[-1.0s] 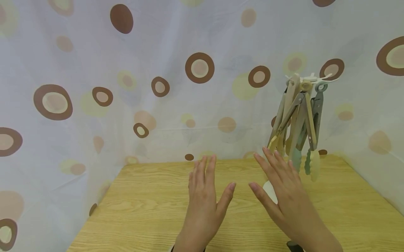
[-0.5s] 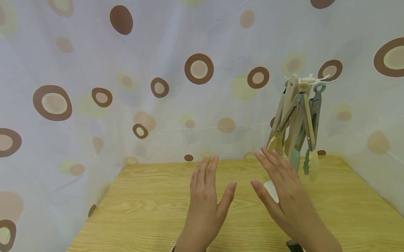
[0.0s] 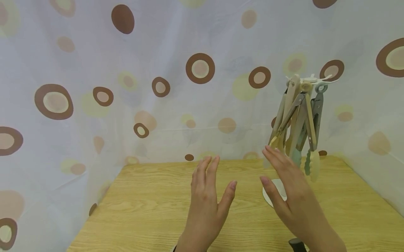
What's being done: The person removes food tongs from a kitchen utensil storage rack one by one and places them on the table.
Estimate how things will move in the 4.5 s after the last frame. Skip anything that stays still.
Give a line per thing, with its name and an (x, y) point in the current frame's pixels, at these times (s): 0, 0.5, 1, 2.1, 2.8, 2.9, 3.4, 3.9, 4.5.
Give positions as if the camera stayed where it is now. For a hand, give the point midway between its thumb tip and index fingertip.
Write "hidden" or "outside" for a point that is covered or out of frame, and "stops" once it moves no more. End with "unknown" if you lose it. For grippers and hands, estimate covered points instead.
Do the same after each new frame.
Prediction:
right hand: (265, 164) (273, 157) (289, 144) (309, 112) (318, 96) (319, 94) (326, 82) (324, 77) (326, 75)

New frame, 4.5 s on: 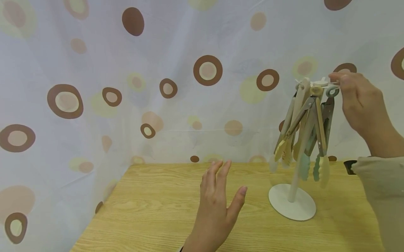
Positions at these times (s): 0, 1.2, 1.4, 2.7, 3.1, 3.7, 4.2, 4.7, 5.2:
steel tongs with yellow tips: (307, 132) (307, 132) (307, 132) (307, 132) (308, 129) (307, 129) (303, 126) (286, 128) (269, 130)
left hand: (241, 172) (260, 171) (268, 168) (311, 128) (310, 128) (309, 129) (305, 126) (288, 128) (273, 130)

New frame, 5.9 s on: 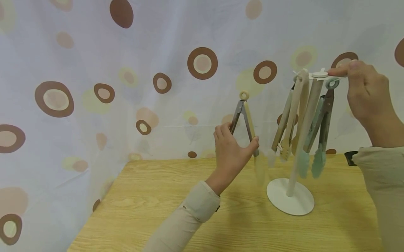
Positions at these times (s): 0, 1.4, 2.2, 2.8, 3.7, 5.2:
steel tongs with yellow tips: (242, 132) (205, 144) (188, 151) (178, 156) (163, 170) (157, 184)
left hand: (248, 130) (212, 143) (196, 151) (184, 154) (172, 168) (165, 180)

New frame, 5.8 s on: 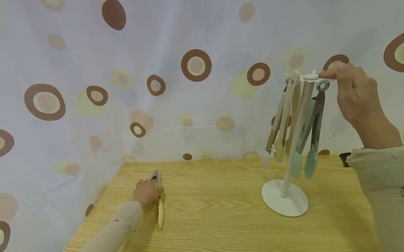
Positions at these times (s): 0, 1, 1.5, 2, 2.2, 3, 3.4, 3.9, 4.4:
left hand: (162, 187) (163, 189) (164, 189) (172, 180) (184, 174) (227, 162) (255, 156) (284, 142) (298, 133)

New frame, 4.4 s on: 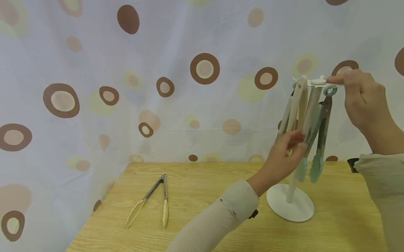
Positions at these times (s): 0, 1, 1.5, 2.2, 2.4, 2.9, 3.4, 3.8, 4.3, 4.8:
steel tongs with teal tips: (317, 136) (321, 138) (320, 141) (319, 141) (320, 141) (322, 141) (304, 139) (279, 135) (248, 138) (223, 144)
left hand: (305, 137) (311, 137) (320, 140) (319, 138) (321, 139) (322, 139) (303, 140) (279, 136) (252, 135) (228, 140)

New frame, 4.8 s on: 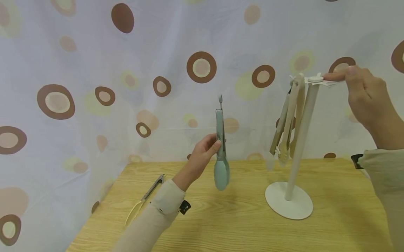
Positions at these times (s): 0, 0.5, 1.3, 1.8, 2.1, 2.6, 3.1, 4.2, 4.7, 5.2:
steel tongs with teal tips: (221, 143) (204, 150) (191, 165) (186, 174) (184, 181) (182, 189) (181, 194) stops
left hand: (226, 139) (210, 143) (198, 156) (194, 165) (192, 171) (191, 179) (190, 184) (194, 188) (193, 186) (194, 184)

